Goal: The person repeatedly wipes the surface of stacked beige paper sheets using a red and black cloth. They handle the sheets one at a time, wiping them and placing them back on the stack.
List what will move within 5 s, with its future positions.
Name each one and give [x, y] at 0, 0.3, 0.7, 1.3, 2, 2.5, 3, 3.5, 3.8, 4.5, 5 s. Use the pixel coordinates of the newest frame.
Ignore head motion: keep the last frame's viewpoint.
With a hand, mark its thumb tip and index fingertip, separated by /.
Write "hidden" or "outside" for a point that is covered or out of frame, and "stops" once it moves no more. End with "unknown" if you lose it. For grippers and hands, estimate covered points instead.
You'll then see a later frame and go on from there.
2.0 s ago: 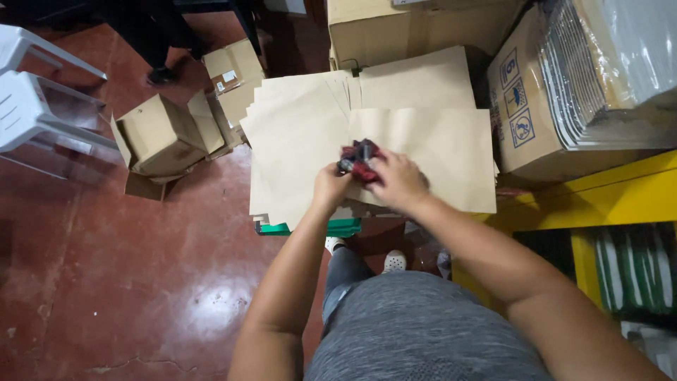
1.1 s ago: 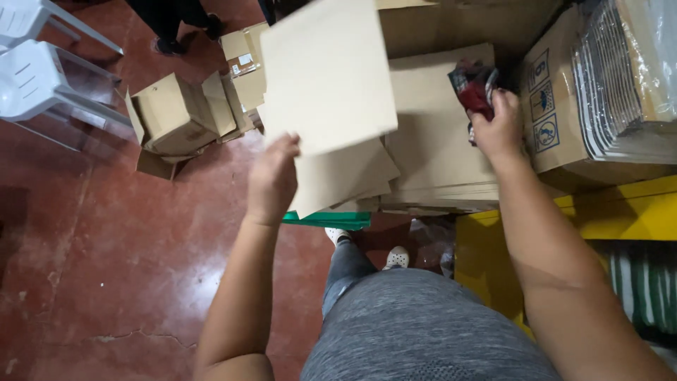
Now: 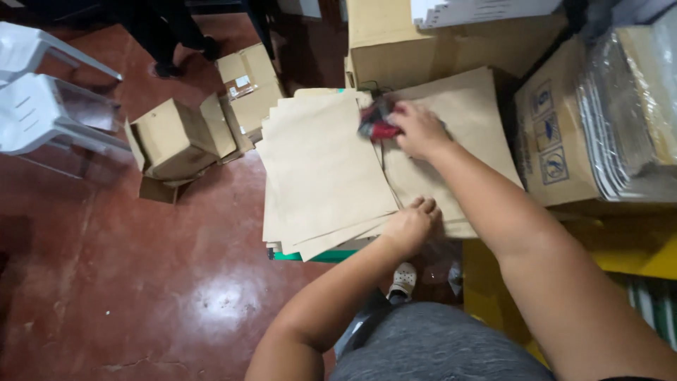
red and black cloth: [380, 121] [397, 104] [481, 177] outside [412, 141] [402, 199] [486, 162] [495, 164] [484, 164] [420, 186] [365, 136]
beige paper sheet: [457, 138] [457, 138] [457, 138] [485, 123] [443, 179] [447, 179] [347, 89] [328, 170] [318, 179] stops
left hand: [432, 225]/[436, 212] [436, 228]/[436, 213] [439, 237]/[435, 227] [387, 164]/[391, 161] [375, 202]/[368, 193] [374, 202]/[368, 194] [289, 183]/[292, 173] [313, 234]/[316, 227] [399, 209]/[402, 189] [436, 239]/[437, 219] [438, 232]/[441, 212]
right hand: [405, 131]/[397, 116] [420, 127]/[413, 114] [497, 202]/[495, 178] outside [429, 162]/[420, 147] [427, 225]/[416, 200] [493, 190]/[499, 166] [497, 193]/[510, 171] [490, 194]/[501, 167] [442, 206]/[431, 184] [384, 156]/[375, 136]

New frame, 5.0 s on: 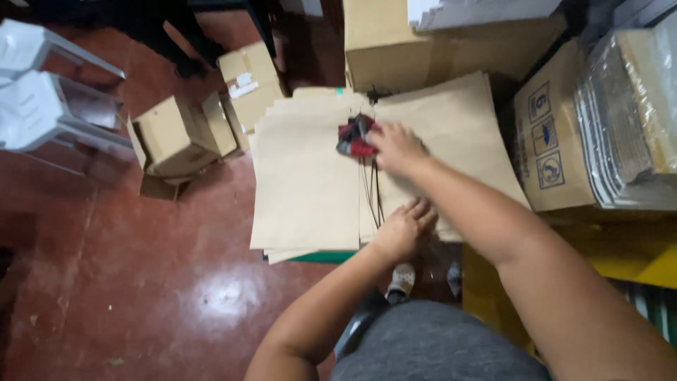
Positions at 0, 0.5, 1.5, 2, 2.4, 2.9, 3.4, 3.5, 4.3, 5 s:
red and black cloth: [359, 137] [409, 184] [482, 154] [430, 116] [378, 158] [395, 195] [418, 193] [478, 131] [357, 181] [490, 160]
beige paper sheet: [446, 143] [446, 143] [421, 160] [433, 172] [444, 164] [437, 169] [438, 164] [430, 166] [437, 156] [441, 154]
left hand: [434, 233]/[436, 214] [432, 234]/[433, 221] [349, 184]/[343, 179] [370, 203]/[359, 192] [368, 203]/[366, 194] [368, 204]/[365, 198] [376, 204]/[369, 196] [373, 204]/[367, 196] [324, 172]/[362, 184] [379, 187]/[379, 183]
right hand: [378, 157]/[369, 137] [432, 202]/[420, 183] [471, 184]/[474, 169] [443, 137]/[445, 122] [387, 159]/[372, 138] [416, 219]/[406, 196] [439, 213]/[427, 192] [478, 164]/[482, 142] [381, 191]/[370, 180] [500, 186]/[512, 168]

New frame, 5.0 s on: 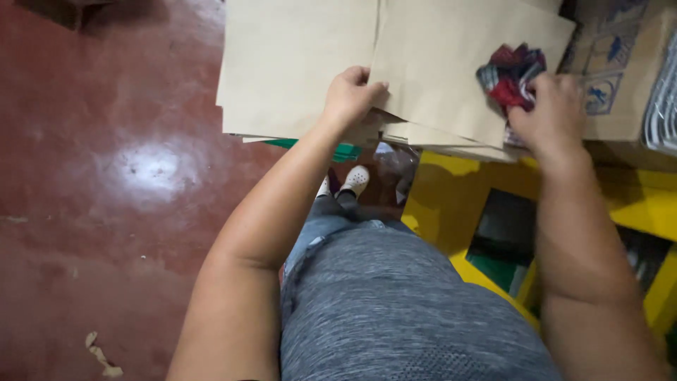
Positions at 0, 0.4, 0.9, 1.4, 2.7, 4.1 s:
red and black cloth: [512, 76] [454, 16] [424, 6] [486, 25] [519, 54] hidden
beige paper sheet: [455, 61] [428, 68] [425, 68] [428, 63] [326, 27] [284, 50]
left hand: [383, 85]/[382, 81] [369, 100]/[368, 93] [360, 87]/[357, 92] [360, 79]/[357, 84] [268, 80]/[297, 78] [428, 152]/[431, 138]
right hand: [514, 108]/[531, 89] [470, 21]/outside outside [497, 51]/[502, 17] [516, 74]/[534, 47] unknown

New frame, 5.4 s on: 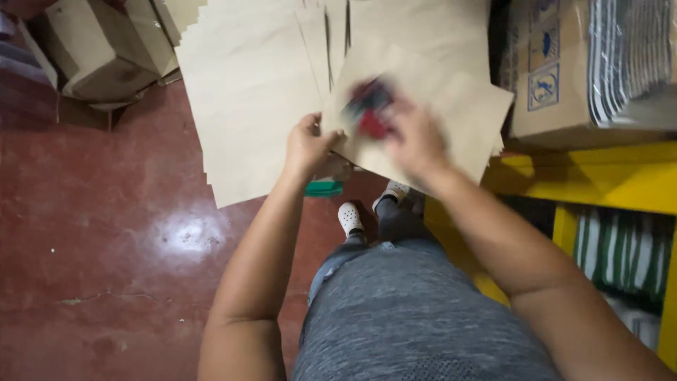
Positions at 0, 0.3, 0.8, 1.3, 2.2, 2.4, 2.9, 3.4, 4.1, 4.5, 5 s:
red and black cloth: [370, 107] [425, 36] [486, 18] [466, 45] outside [376, 95] [494, 129] [475, 69] [367, 39] [462, 45] [474, 91]
beige paper sheet: [423, 119] [411, 109] [278, 49] [266, 83] stops
beige paper sheet: [428, 30] [428, 30] [428, 30] [428, 30] [428, 30] [428, 30] [438, 92] [413, 84] [429, 88] [415, 92] [421, 94]
left hand: [337, 131]/[325, 114] [335, 129]/[331, 125] [187, 117]/[190, 121] [356, 156]/[361, 137] [413, 166]/[418, 149] [415, 168]/[416, 151] [423, 169]/[424, 171] [326, 103]/[321, 97] [339, 119]/[337, 114] [332, 108]/[333, 108] [338, 108]/[338, 99]
right hand: [393, 133]/[389, 111] [436, 63]/[432, 47] [484, 47]/[499, 18] [471, 80]/[479, 54] [417, 19]/outside [404, 107]/[395, 89] [513, 162]/[518, 138] [484, 104]/[494, 85] [382, 55]/[388, 52] [455, 82]/[463, 64] [474, 123]/[478, 98]

